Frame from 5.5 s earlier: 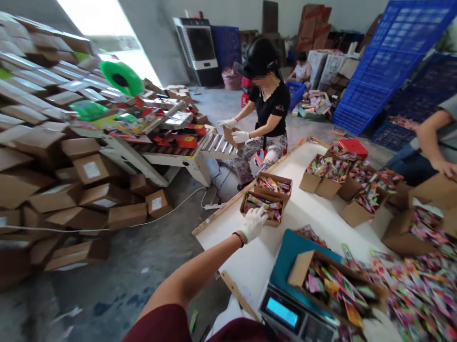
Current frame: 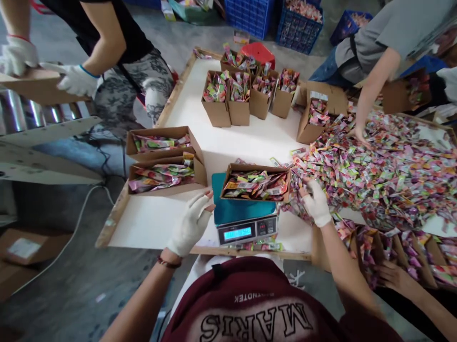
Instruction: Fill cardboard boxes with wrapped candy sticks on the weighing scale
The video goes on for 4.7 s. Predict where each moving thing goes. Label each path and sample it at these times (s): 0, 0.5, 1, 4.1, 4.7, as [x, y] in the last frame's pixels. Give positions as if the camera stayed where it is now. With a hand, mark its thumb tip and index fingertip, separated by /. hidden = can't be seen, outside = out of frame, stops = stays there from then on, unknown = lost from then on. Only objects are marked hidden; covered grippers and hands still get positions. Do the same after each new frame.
cardboard box of candy sticks: [256, 182] [256, 182] [256, 182] [252, 187] [190, 212]
cardboard box of candy sticks: [334, 245] [334, 245] [334, 245] [334, 245] [309, 249]
left hand: [212, 207]/[213, 196] [200, 229]/[200, 220] [212, 219]/[212, 210] [253, 213]/[256, 199] [184, 237]/[195, 228]

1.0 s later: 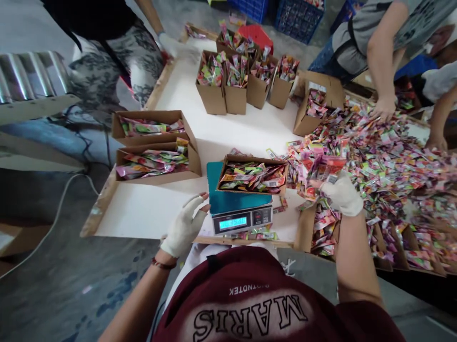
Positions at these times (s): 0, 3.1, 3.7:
cardboard box of candy sticks: [253, 176] [250, 175] [186, 198]
cardboard box of candy sticks: [318, 231] [318, 231] [306, 235]
left hand: [208, 206]/[207, 198] [251, 201]/[254, 187] [180, 223]/[190, 215]
right hand: [307, 181]/[308, 180] [296, 199]/[296, 193] [326, 234]/[324, 228]

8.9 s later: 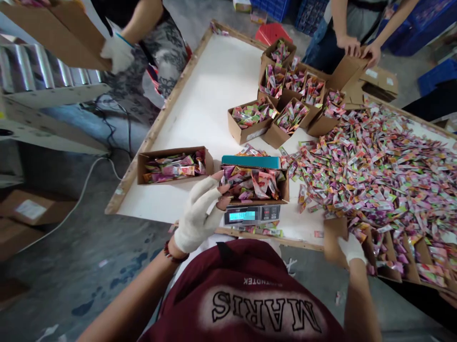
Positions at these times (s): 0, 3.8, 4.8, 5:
cardboard box of candy sticks: [255, 185] [183, 136] stops
cardboard box of candy sticks: [346, 242] [163, 188] [172, 170] [172, 170]
cardboard box of candy sticks: [288, 122] [288, 123] [265, 170] [265, 170]
left hand: [224, 202]/[229, 189] [159, 207]/[168, 206] [202, 193]/[198, 176] [210, 181]/[206, 164]
right hand: [340, 234]/[344, 234] [280, 124]/[282, 127] unknown

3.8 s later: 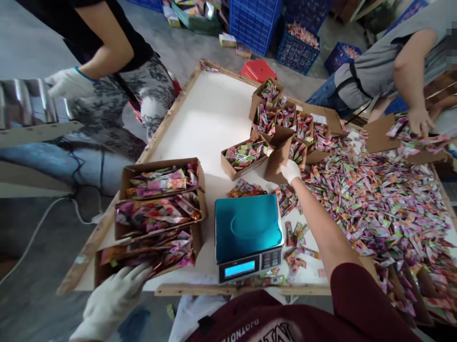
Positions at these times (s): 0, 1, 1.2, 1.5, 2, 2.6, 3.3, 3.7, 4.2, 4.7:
cardboard box of candy sticks: [149, 255] [157, 207] stops
cardboard box of candy sticks: [286, 160] [271, 222] stops
left hand: [142, 281]/[154, 274] [201, 264]/[195, 240] [212, 254]/[205, 228] [243, 228]/[234, 206] [254, 226]/[240, 203] [194, 280]/[191, 266] [146, 215]/[163, 219] [177, 257]/[176, 251] [228, 265]/[224, 241] [253, 250]/[250, 230]

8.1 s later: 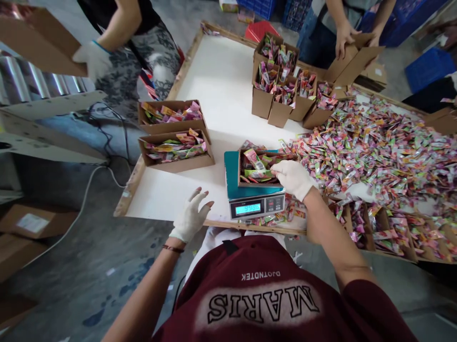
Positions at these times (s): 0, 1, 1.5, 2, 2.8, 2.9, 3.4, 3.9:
cardboard box of candy sticks: [266, 168] [275, 165] [259, 175] [170, 176] [178, 166] stops
cardboard box of candy sticks: [334, 223] [334, 223] [336, 219] [321, 190] [263, 167] stops
left hand: [212, 201]/[209, 194] [254, 162]/[257, 152] [250, 190]/[255, 192] [172, 191]/[173, 192] [196, 203]/[189, 198] [199, 202]/[194, 196] [213, 202]/[210, 197] [221, 197]/[219, 192]
right hand: [274, 173]/[271, 174] [301, 166]/[296, 165] [332, 213]/[338, 211] [335, 205]/[331, 204] [312, 174]/[310, 169] [311, 174]/[309, 169] unknown

